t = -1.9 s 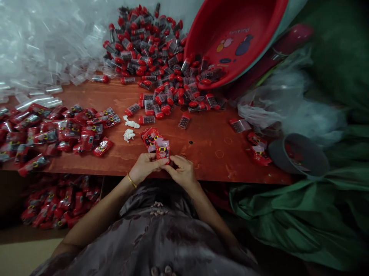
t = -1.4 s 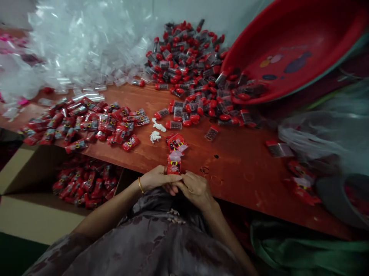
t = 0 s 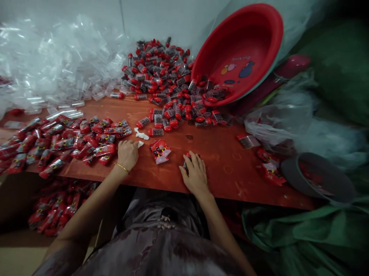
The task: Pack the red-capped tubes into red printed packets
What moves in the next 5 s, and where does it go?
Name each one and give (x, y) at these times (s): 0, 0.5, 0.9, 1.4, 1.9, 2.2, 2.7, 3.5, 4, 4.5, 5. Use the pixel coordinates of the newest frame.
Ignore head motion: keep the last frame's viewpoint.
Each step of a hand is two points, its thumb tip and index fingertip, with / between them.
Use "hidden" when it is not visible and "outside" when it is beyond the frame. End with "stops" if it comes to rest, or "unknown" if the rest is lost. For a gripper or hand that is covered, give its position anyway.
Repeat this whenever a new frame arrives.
red-capped tube: (187, 160) (187, 162) (187, 162) (195, 161) (195, 161) (195, 161) (195, 161) (195, 161) (195, 162) (188, 172) (181, 175)
red printed packet: hidden hidden hidden hidden (162, 144) (163, 146) (170, 143) (171, 153) (171, 154) (169, 156) (171, 160)
crumpled white tissue: (141, 139) (141, 146) (135, 143) stops
left hand: (137, 145)/(139, 146) (138, 144)/(137, 147) (165, 150)/(163, 145) (158, 152)/(160, 147) (159, 154)/(157, 142) (161, 154)/(162, 147) (167, 149)/(164, 142) (177, 157)/(174, 154) (174, 152)/(170, 156) (172, 152)/(169, 159) (178, 159)/(176, 161)
right hand: (182, 166)/(182, 155) (181, 166)/(183, 155) (182, 166)/(183, 156) (171, 158)/(175, 151) (168, 149)/(167, 154) (172, 145)/(170, 148) (181, 142)/(177, 146) (180, 158)/(177, 166) (197, 159)/(202, 159) (193, 170)/(192, 166) (186, 175)/(184, 171)

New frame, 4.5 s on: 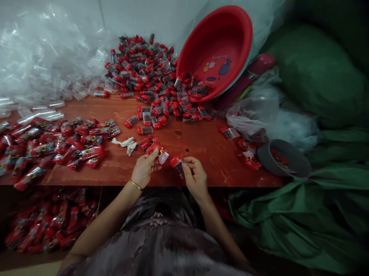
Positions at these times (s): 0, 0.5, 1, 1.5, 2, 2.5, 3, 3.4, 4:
red-capped tube: (178, 166) (172, 170) (172, 161) (171, 155) (168, 156) (157, 160) hidden hidden hidden
red printed packet: (159, 153) (161, 156) (163, 151) (160, 147) (160, 150) (150, 154) hidden hidden hidden
left hand: (162, 148)/(159, 156) (168, 155)/(166, 157) (173, 160)/(169, 158) (170, 154)/(166, 155) (173, 155)/(171, 157) (158, 157)/(162, 158) (137, 144)/(139, 140) (157, 155)/(159, 147) (153, 153)/(155, 148)
right hand: (183, 164)/(182, 161) (176, 170)/(175, 165) (176, 161)/(178, 159) (176, 158)/(173, 162) (173, 161)/(169, 162) (162, 159)/(165, 165) (131, 127)/(129, 117) (164, 130)/(159, 126) (167, 137)/(165, 130)

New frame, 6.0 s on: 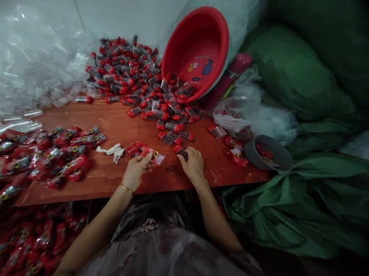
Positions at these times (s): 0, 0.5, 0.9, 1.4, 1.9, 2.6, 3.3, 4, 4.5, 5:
red-capped tube: (181, 152) (176, 171) (171, 176) (168, 168) (167, 165) (165, 165) (160, 164) hidden hidden hidden
red printed packet: (152, 155) (153, 161) (155, 166) (155, 156) (157, 154) (153, 156) (153, 158) hidden hidden hidden
red-capped tube: (165, 138) (165, 138) (165, 138) (165, 138) (165, 138) (165, 138) (165, 138) (170, 153) stops
red printed packet: hidden hidden hidden hidden hidden hidden hidden (142, 152) (141, 152) (153, 157)
left hand: (154, 153)/(152, 156) (153, 156)/(153, 161) (156, 162)/(155, 162) (163, 163)/(160, 164) (159, 159)/(163, 166) (160, 161)/(161, 165) (164, 166)/(162, 169) (142, 152)/(139, 143) (140, 156)/(140, 151) (153, 159)/(152, 160)
right hand: (180, 155)/(183, 152) (177, 171)/(175, 169) (170, 176)/(170, 175) (166, 169)/(166, 169) (166, 168)/(166, 168) (165, 168)/(165, 167) (155, 168)/(167, 160) (173, 158)/(170, 150) (154, 152)/(148, 149) (165, 160)/(158, 155)

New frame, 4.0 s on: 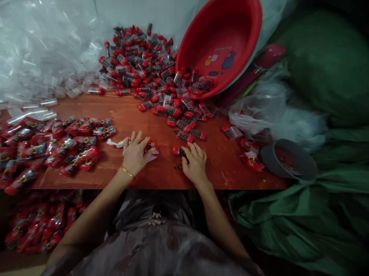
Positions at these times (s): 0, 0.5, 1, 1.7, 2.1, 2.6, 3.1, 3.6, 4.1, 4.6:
red-capped tube: (180, 151) (183, 151) (183, 151) (183, 151) (179, 153) (180, 176) (177, 171) (173, 166) (172, 165) (171, 162)
red printed packet: (152, 148) (150, 148) (164, 154) (161, 157) (156, 154) (163, 158) (163, 156) (162, 153) stops
left hand: (152, 147)/(148, 138) (150, 152)/(149, 146) (163, 156)/(162, 157) (164, 158)/(163, 158) (159, 151)/(156, 155) (166, 156)/(163, 157) (171, 162)/(167, 162) (169, 160)/(168, 163) (176, 159)/(176, 162) (174, 157)/(173, 165)
right hand: (183, 156)/(180, 147) (164, 148)/(157, 145) (176, 158)/(168, 151) (170, 158)/(164, 164) (183, 156)/(182, 149) (184, 181)/(184, 186) (178, 175)/(180, 182) (172, 169)/(171, 177) (169, 169)/(167, 174) (169, 167)/(172, 174)

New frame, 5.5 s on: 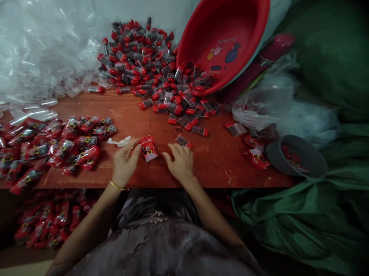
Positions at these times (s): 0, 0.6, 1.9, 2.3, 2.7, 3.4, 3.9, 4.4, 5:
red-capped tube: (183, 142) (183, 142) (183, 142) (183, 142) (183, 142) (182, 152) (182, 154) (183, 152) (185, 150)
red printed packet: (149, 149) (150, 149) (162, 137) (167, 135) (164, 139) (159, 149) (163, 161) (162, 160) (159, 159)
left hand: (137, 145)/(136, 138) (151, 159)/(147, 146) (160, 140)/(158, 133) (152, 135)/(152, 126) (166, 142)/(164, 145) (163, 150)/(161, 158) (167, 162)/(167, 162) (165, 159)/(163, 158) (162, 158)/(160, 158)
right hand: (165, 152)/(168, 146) (160, 147)/(157, 147) (170, 136)/(166, 146) (175, 135)/(171, 143) (171, 141)/(166, 145) (189, 155)/(183, 147) (172, 163)/(171, 172) (178, 151)/(187, 161) (184, 154)/(189, 147)

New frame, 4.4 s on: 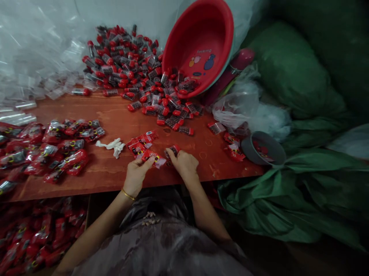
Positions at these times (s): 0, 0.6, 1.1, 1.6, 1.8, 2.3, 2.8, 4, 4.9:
red-capped tube: (172, 151) (174, 149) (174, 153) (170, 172) (169, 173) (164, 167) (158, 162) (158, 156) (159, 156)
red printed packet: (153, 158) (150, 157) (149, 155) (153, 157) (152, 157) (153, 157) (147, 154) (147, 146) (151, 150)
left hand: (155, 157)/(154, 157) (153, 157)/(151, 157) (152, 154)/(150, 155) (157, 156)/(154, 157) (156, 155)/(153, 156) (162, 160)/(157, 160) (163, 157)/(159, 161) (157, 150)/(161, 152) (162, 156)/(166, 160)
right hand: (168, 150)/(177, 159) (174, 153)/(178, 146) (181, 154)/(176, 150) (177, 169)/(170, 167) (178, 170)/(170, 167) (172, 165)/(165, 163) (164, 162)/(162, 157) (160, 161)/(161, 161) (163, 161)/(163, 162)

